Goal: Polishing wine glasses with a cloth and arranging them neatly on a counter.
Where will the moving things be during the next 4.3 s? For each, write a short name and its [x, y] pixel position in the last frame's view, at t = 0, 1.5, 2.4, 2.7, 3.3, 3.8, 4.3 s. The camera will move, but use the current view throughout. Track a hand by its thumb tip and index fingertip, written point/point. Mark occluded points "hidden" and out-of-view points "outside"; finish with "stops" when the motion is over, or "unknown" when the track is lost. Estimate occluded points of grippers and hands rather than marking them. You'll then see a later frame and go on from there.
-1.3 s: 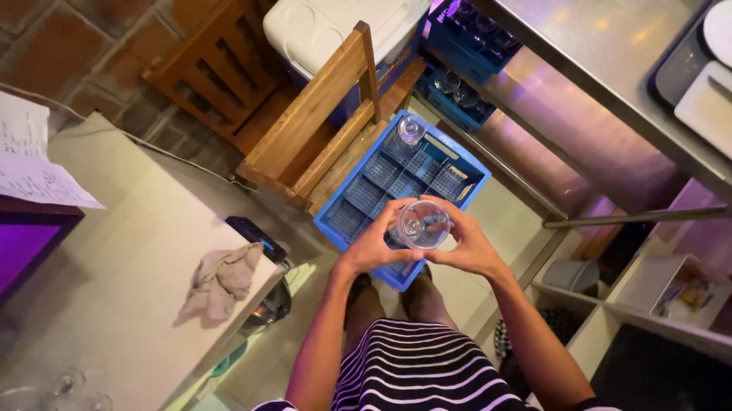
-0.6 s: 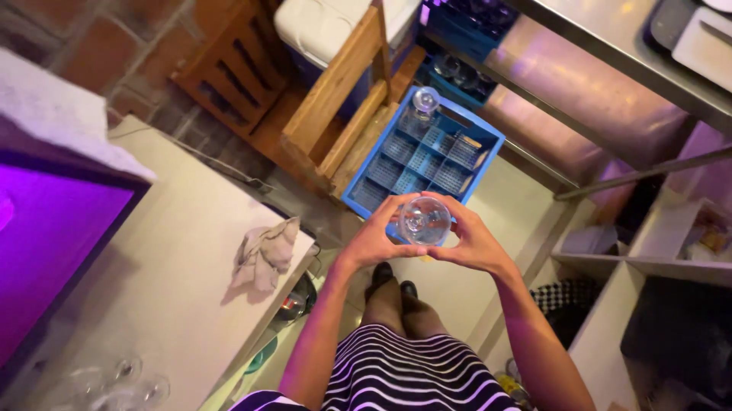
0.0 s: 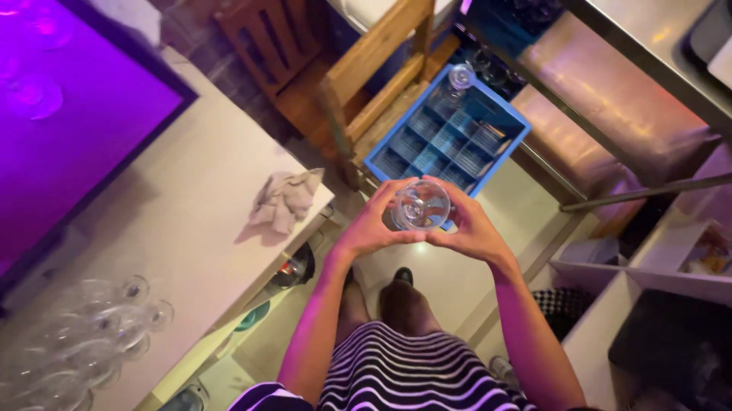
clear wine glass: [420, 207] [223, 219] [207, 201] [220, 221] [228, 220] [244, 221] [221, 206]
pale polishing cloth: [284, 201] [277, 189] [277, 206] [249, 189] [204, 206] [239, 194] [269, 207]
left hand: [424, 239]/[416, 179] [192, 227]/[214, 204] [200, 213]/[193, 194] [196, 225]/[222, 203] [214, 215]/[216, 194] [240, 214]/[243, 196] [198, 207]/[231, 187]
right hand: [424, 235]/[425, 179] [260, 200]/[262, 166] [255, 211]/[260, 199] [245, 167]/[236, 159] [171, 222]/[168, 185] [197, 218]/[204, 201] [240, 206]/[257, 185]

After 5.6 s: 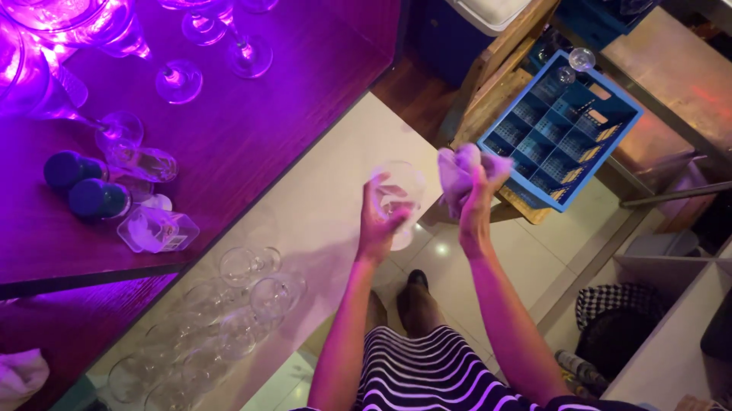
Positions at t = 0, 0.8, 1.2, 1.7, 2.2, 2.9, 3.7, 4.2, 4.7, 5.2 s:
clear wine glass: [396, 199] [404, 205] [412, 201] [413, 197] [380, 215] [271, 223] [423, 187] [521, 198] [486, 201] [417, 204]
pale polishing cloth: [469, 175] [421, 202] [432, 203] [445, 185] [423, 134] [253, 103] [268, 104] stops
left hand: [408, 212]/[388, 175] [426, 228]/[401, 185] [435, 219]/[421, 178] [447, 214]/[415, 170] [414, 230]/[372, 197] [347, 223]/[285, 193] [445, 231]/[404, 168] [505, 248]/[480, 178] [478, 244]/[451, 177] [427, 234]/[397, 189]
right hand: [486, 172]/[467, 165] [437, 246]/[428, 217] [420, 236]/[419, 221] [439, 200]/[448, 175] [422, 157]/[417, 147] [286, 153]/[257, 110] [431, 226]/[449, 163] [482, 241]/[519, 180] [461, 239]/[487, 183] [413, 232]/[425, 183]

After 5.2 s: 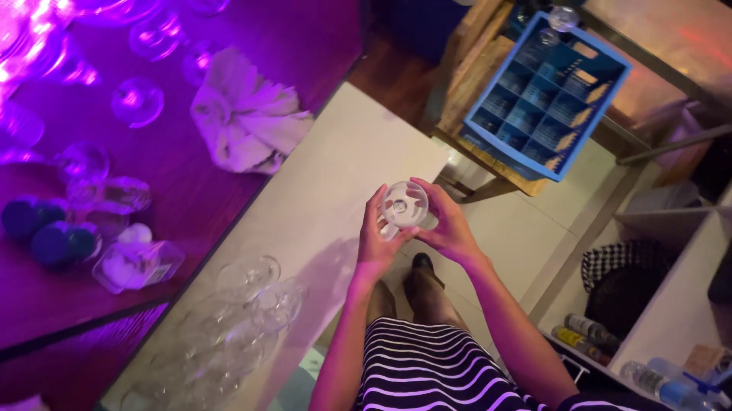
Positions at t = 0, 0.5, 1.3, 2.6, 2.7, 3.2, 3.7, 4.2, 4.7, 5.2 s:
clear wine glass: [403, 207] [339, 210] [301, 206] [283, 210] [281, 211] [270, 237] stops
left hand: [418, 231]/[384, 186] [351, 228]/[303, 206] [325, 245]/[298, 232] [334, 242]/[292, 234] [335, 244]/[292, 235] [340, 242]/[303, 231] [384, 224]/[361, 205] [465, 223]/[456, 204] [596, 219]/[585, 194] [656, 203]/[641, 176]
right hand: [403, 231]/[413, 179] [338, 231]/[331, 186] [305, 232]/[287, 220] [318, 237]/[296, 224] [317, 238]/[292, 219] [330, 242]/[301, 216] [376, 222]/[361, 191] [511, 226]/[521, 191] [675, 235]/[705, 197] outside

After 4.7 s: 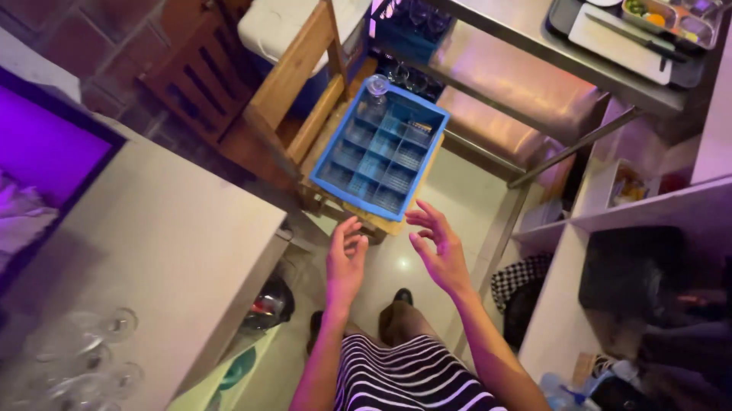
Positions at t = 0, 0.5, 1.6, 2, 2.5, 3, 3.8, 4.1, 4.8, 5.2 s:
tall clear stemmed glass: [375, 94] [375, 94] [375, 94] [375, 94] [403, 89] [409, 99] [423, 90] [413, 114] [377, 143] [358, 144]
left hand: [366, 239]/[354, 219] [405, 217]/[391, 196] [432, 78]/[414, 71] [420, 82]/[406, 79] [411, 77]/[396, 79] [402, 81]/[410, 75] [465, 98]/[430, 78] [451, 102]/[412, 87] [402, 141]/[365, 136] [379, 139]/[342, 134]
right hand: [411, 240]/[419, 205] [449, 200]/[456, 165] [461, 57]/[450, 28] [446, 53]/[433, 32] [430, 55]/[420, 46] [425, 54]/[416, 67] [443, 66]/[428, 55] [435, 112]/[417, 82] [387, 157]/[370, 123] [365, 152]/[347, 119]

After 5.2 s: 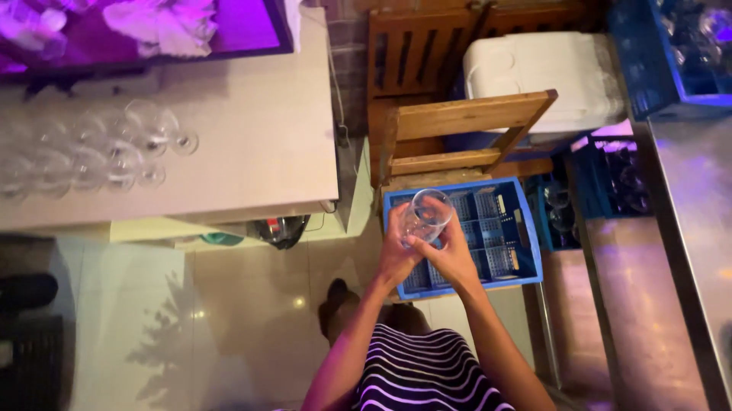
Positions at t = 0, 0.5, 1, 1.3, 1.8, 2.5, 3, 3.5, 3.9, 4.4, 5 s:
tall clear stemmed glass: [426, 218] [364, 202] [305, 180] [257, 154] [222, 136] [214, 128] [228, 145] [251, 172] [247, 147] [233, 146] [231, 154]
pale polishing cloth: [161, 25] [161, 25] [161, 25] [161, 25] [161, 25] [231, 67] [264, 118] [241, 121] [263, 144] [258, 159] [268, 148]
left hand: [434, 241]/[412, 205] [359, 211]/[357, 182] [298, 193]/[288, 161] [251, 168]/[236, 135] [198, 144]/[183, 106] [194, 131]/[183, 102] [173, 112]/[199, 111] [191, 129]/[228, 139] [179, 115]/[221, 131] [189, 117]/[213, 121] [184, 107]/[224, 119]
right hand: [409, 240]/[426, 200] [332, 207]/[363, 173] [261, 187]/[286, 142] [201, 149]/[228, 98] [130, 54]/[146, 22] [179, 75]/[186, 58] [212, 114]/[239, 117] [222, 95]/[220, 92] [208, 134]/[237, 126] [203, 151]/[250, 144] [214, 136]/[249, 129]

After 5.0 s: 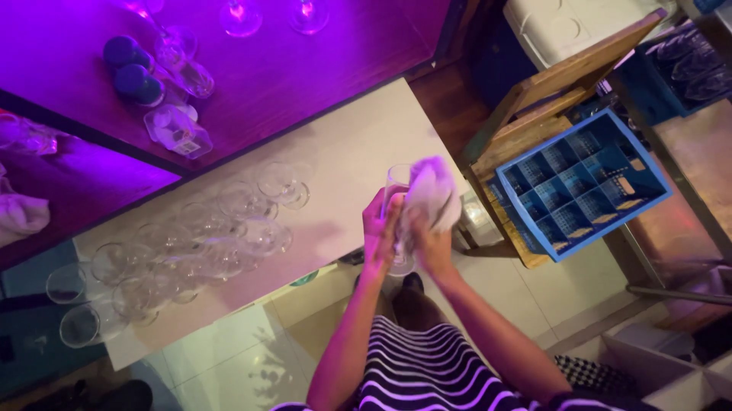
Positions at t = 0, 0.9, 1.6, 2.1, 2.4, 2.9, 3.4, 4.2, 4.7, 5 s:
tall clear stemmed glass: [399, 217] [384, 196] [390, 208] [393, 196] [402, 219] [405, 209] [402, 217] [399, 212] [404, 209] [369, 184]
pale polishing cloth: [432, 196] [432, 205] [412, 216] [416, 189] [431, 165] [434, 191] [445, 225] [434, 215] [437, 205] [442, 150]
left hand: [397, 196]/[407, 188] [401, 189]/[380, 170] [357, 186]/[382, 186] [368, 184]/[385, 168] [425, 224]/[403, 184] [421, 218]/[402, 178] [432, 243]/[440, 200] [420, 238]/[438, 196] [427, 231]/[428, 179] [392, 194]/[366, 159]
right hand: [422, 211]/[424, 186] [417, 219]/[419, 204] [396, 214]/[404, 193] [401, 205]/[402, 188] [432, 166]/[423, 158] [426, 222]/[429, 196] [455, 272]/[437, 252] [441, 242]/[428, 227] [451, 230]/[442, 219] [436, 167]/[439, 165]

